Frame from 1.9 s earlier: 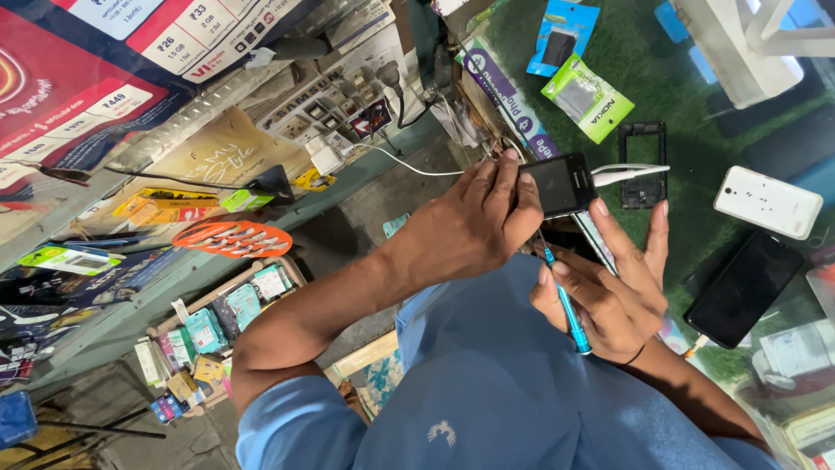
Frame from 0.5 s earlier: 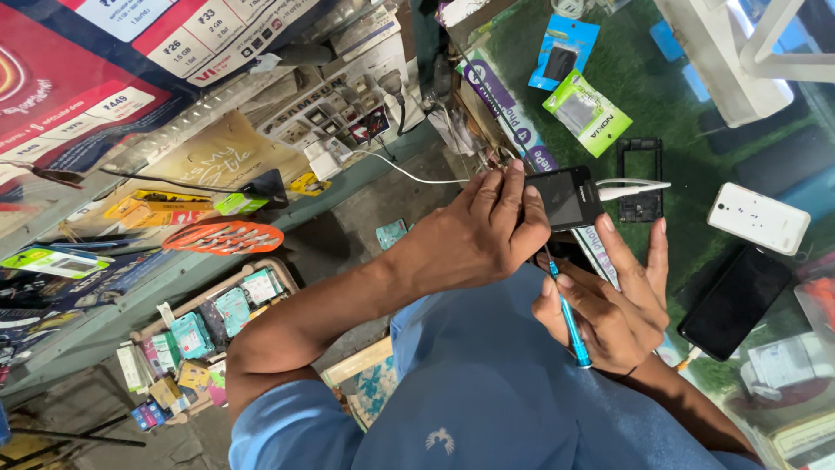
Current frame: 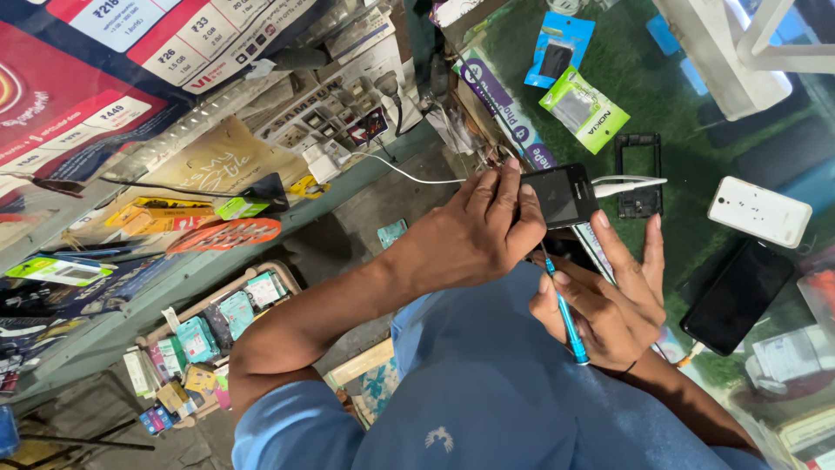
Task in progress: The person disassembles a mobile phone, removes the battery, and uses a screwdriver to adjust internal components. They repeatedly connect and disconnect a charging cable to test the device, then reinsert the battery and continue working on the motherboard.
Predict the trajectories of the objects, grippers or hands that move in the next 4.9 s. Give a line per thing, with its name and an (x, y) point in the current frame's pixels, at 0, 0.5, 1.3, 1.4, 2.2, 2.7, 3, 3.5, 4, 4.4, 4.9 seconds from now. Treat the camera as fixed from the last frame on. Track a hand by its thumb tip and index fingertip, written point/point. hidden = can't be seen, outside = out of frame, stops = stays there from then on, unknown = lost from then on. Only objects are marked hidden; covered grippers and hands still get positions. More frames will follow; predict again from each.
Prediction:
blue precision screwdriver: (565, 311) (565, 311) (565, 310) (565, 310) (566, 311) (566, 311) (566, 311) (567, 309) (566, 309) (566, 309) (643, 286)
left hand: (517, 222)/(517, 192) (517, 220)/(518, 193) (519, 221)/(518, 195) (520, 221)/(519, 194) (518, 223)/(517, 197) (518, 222)/(517, 196) (519, 222)/(518, 196) (520, 221)/(519, 194) (519, 222)/(518, 196) (519, 222)/(519, 198) (514, 232)/(517, 211)
right hand: (541, 274)/(570, 282) (540, 272)/(569, 282) (541, 273)/(575, 282) (541, 272)/(575, 283) (542, 275)/(574, 285) (542, 273)/(572, 285) (543, 272)/(573, 284) (543, 272)/(575, 284) (542, 271)/(576, 283) (542, 270)/(572, 280) (622, 263)/(612, 244)

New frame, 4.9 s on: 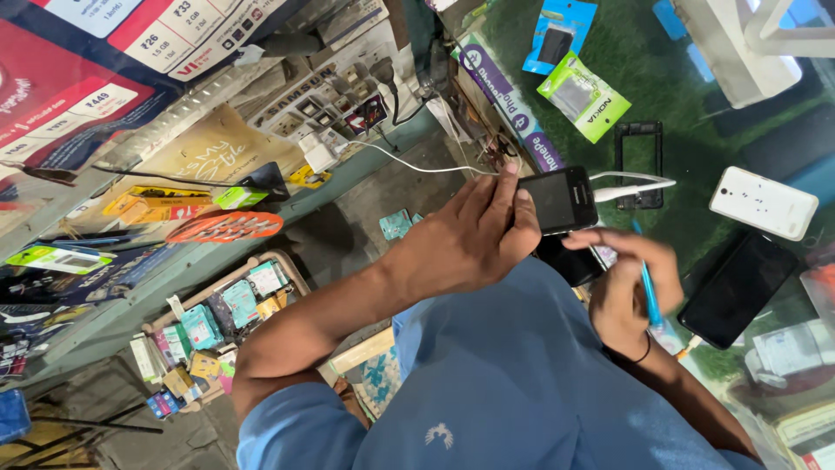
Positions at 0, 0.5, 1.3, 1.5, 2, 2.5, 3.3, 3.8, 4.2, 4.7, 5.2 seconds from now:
black smartphone: (553, 202) (560, 210) (527, 177) (531, 180) (542, 189) (546, 191) (577, 189) (617, 220) (650, 222) (656, 249) (658, 256)
blue precision screwdriver: (646, 277) (647, 235) (593, 233) (594, 217) (598, 225) (599, 222) (608, 231) (637, 251) hidden hidden hidden
white charging cable: (643, 187) (646, 194) (631, 106) (634, 110) (643, 121) (645, 121) (643, 128) (644, 130) (649, 127) (664, 124) (668, 128)
left hand: (514, 222)/(517, 201) (522, 211)/(517, 209) (518, 202)/(512, 186) (519, 205)/(516, 189) (525, 214)/(524, 199) (528, 225)/(538, 201) (549, 252)/(549, 199) (604, 278)/(593, 227) (630, 283)/(626, 232) (627, 299)/(642, 296) (635, 309)/(644, 308)
right hand: (624, 254)/(614, 235) (632, 202)/(614, 204) (507, 235)/(585, 208) (506, 226)/(595, 189) (509, 245)/(596, 202) (511, 230)/(595, 199) (544, 248)/(605, 211) (601, 217)/(645, 220) (638, 217)/(681, 216) (676, 212)/(695, 201) (702, 222)/(704, 209)

